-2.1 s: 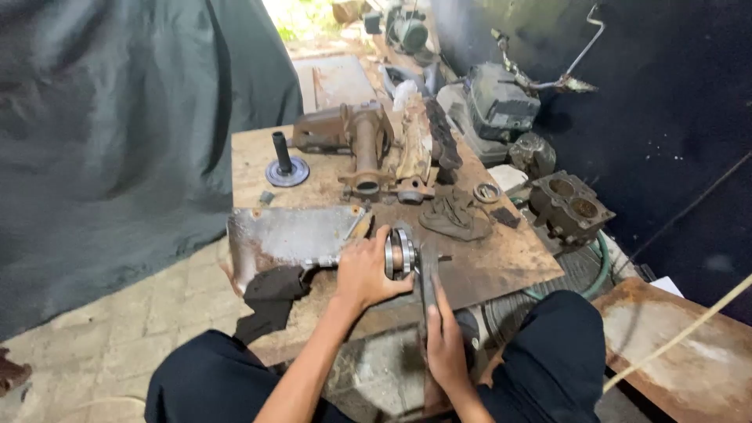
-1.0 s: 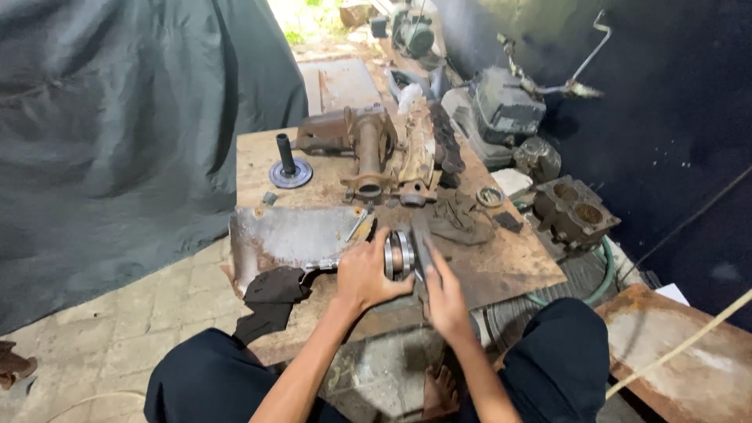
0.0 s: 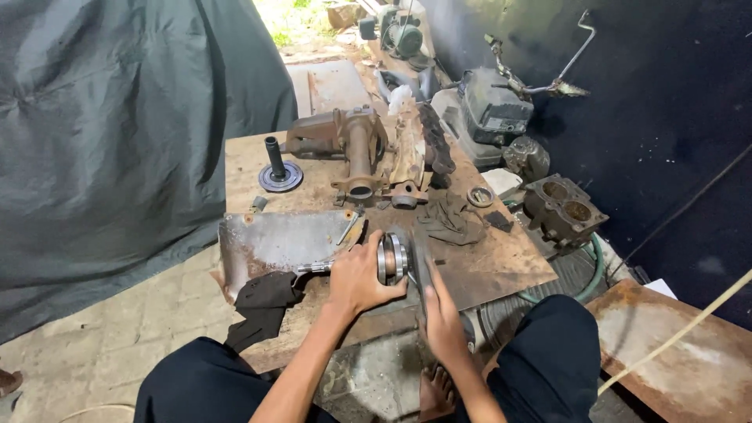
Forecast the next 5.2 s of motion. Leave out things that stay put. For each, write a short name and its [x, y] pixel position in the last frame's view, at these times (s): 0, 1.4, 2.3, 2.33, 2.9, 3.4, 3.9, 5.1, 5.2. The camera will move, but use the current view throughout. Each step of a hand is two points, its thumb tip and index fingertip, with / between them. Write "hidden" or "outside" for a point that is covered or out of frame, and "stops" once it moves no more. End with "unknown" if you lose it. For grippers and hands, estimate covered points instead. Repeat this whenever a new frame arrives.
flat metal file: [424, 268] [424, 261] [425, 268] [425, 273] [426, 288] [424, 285] [423, 271] [424, 275] [425, 292]
right hand: [429, 290]/[428, 263] [433, 287]/[432, 256] [429, 292]/[432, 263] [429, 298]/[432, 269] [429, 309]/[431, 282] [433, 308]/[432, 277] [431, 292]/[428, 263] [433, 303]/[432, 270] [432, 316]/[432, 284]

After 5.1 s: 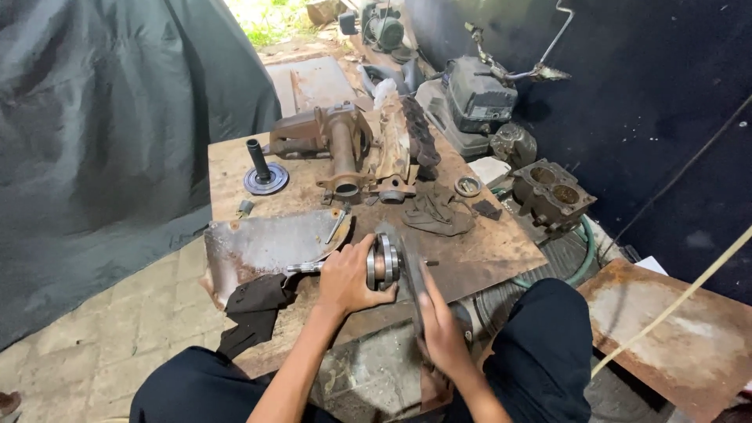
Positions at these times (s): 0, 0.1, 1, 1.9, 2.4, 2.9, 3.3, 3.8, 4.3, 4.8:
flat metal file: [415, 270] [416, 287] [414, 288] [416, 272] [418, 283] [417, 285] [419, 281] [419, 282] [419, 283] [425, 287]
right hand: [424, 298]/[423, 264] [424, 311]/[423, 278] [419, 319]/[420, 291] [418, 302]/[422, 268] [420, 312]/[424, 278] [420, 313]/[423, 279] [423, 304]/[426, 271] [423, 306]/[425, 272] [421, 313]/[426, 278] [437, 308]/[432, 277]

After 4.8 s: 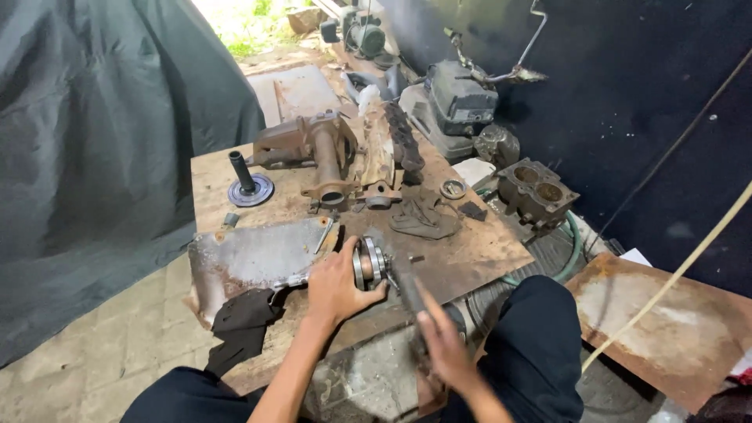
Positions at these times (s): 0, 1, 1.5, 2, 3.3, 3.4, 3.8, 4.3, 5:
flat metal file: [410, 291] [432, 245] [432, 238] [434, 261] [404, 276] [407, 282] [412, 295] [406, 286] [398, 270]
steel crankshaft with bearing: [367, 262] [369, 273] [371, 273] [369, 269] [371, 271] [373, 275] stops
left hand: [387, 282]/[350, 235] [385, 303]/[354, 243] [386, 302]/[356, 245] [390, 287]/[345, 243] [390, 288]/[352, 240] [390, 296]/[356, 245] [392, 303]/[358, 249] [393, 306]/[357, 251] [388, 300]/[354, 250]
right hand: [423, 312]/[417, 281] [430, 270]/[448, 235] [428, 263]/[449, 231] [445, 284]/[442, 255] [415, 302]/[415, 275] [415, 306]/[414, 275] [422, 319]/[423, 290] [420, 310]/[420, 285] [406, 296]/[407, 267]

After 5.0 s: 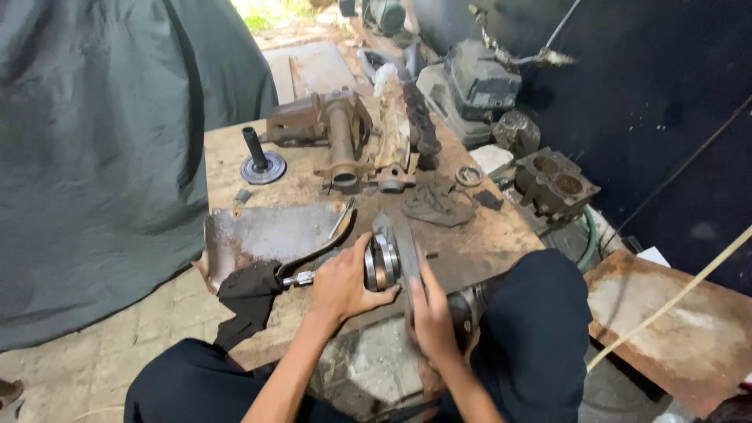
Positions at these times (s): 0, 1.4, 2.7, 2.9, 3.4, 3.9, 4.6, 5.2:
flat metal file: [408, 255] [421, 269] [415, 253] [417, 271] [417, 265] [409, 242] [420, 275] [405, 245]
left hand: [396, 285]/[365, 231] [398, 289]/[368, 229] [398, 282]/[366, 228] [400, 283]/[369, 229] [407, 298]/[375, 239] [404, 291]/[371, 234] [397, 286]/[370, 230] [396, 280]/[366, 228]
right hand: [414, 282]/[417, 253] [430, 290]/[428, 261] [423, 277]/[423, 252] [424, 301]/[424, 276] [425, 285]/[423, 256] [416, 266]/[416, 237] [427, 301]/[427, 273] [413, 267]/[415, 247]

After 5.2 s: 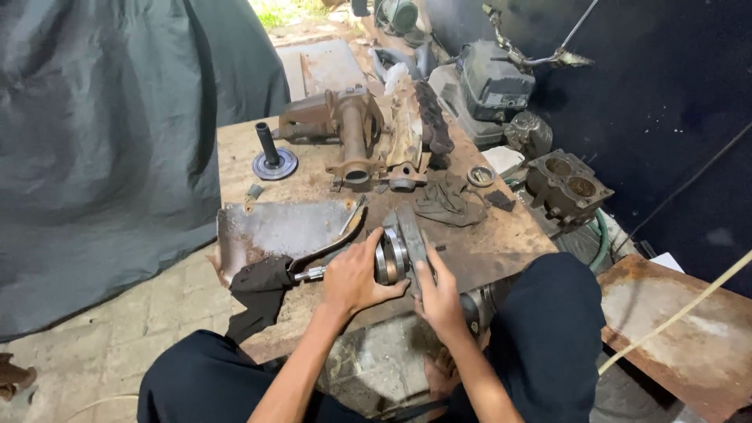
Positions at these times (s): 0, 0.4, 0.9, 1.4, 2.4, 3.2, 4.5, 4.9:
flat metal file: [414, 244] [417, 241] [420, 241] [422, 252] [425, 277] [421, 263] [415, 238] [417, 239]
right hand: [422, 266]/[424, 247] [426, 264]/[428, 239] [430, 260]/[432, 238] [427, 278]/[429, 252] [430, 301]/[433, 275] [427, 288]/[429, 262] [426, 261]/[430, 244] [429, 260]/[427, 238]

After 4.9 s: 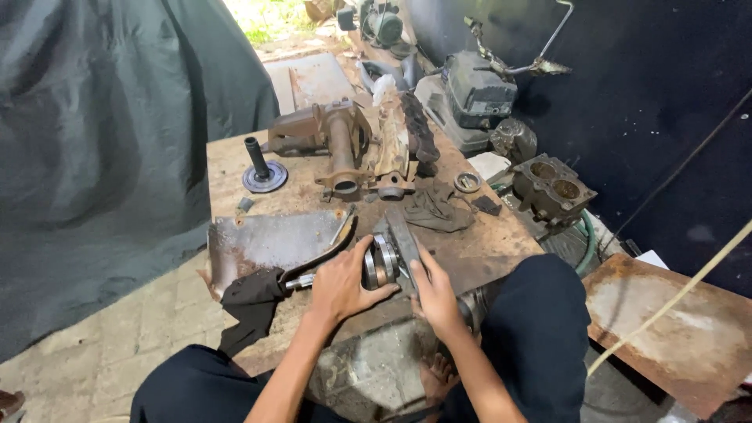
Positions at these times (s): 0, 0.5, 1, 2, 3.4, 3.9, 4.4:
flat metal file: [404, 243] [409, 256] [416, 270] [415, 271] [413, 274] [414, 273] [412, 264]
right hand: [416, 264]/[414, 243] [416, 284]/[419, 262] [425, 289]/[429, 272] [425, 296]/[425, 275] [412, 295]/[419, 271] [416, 288]/[423, 269] [419, 289]/[421, 267]

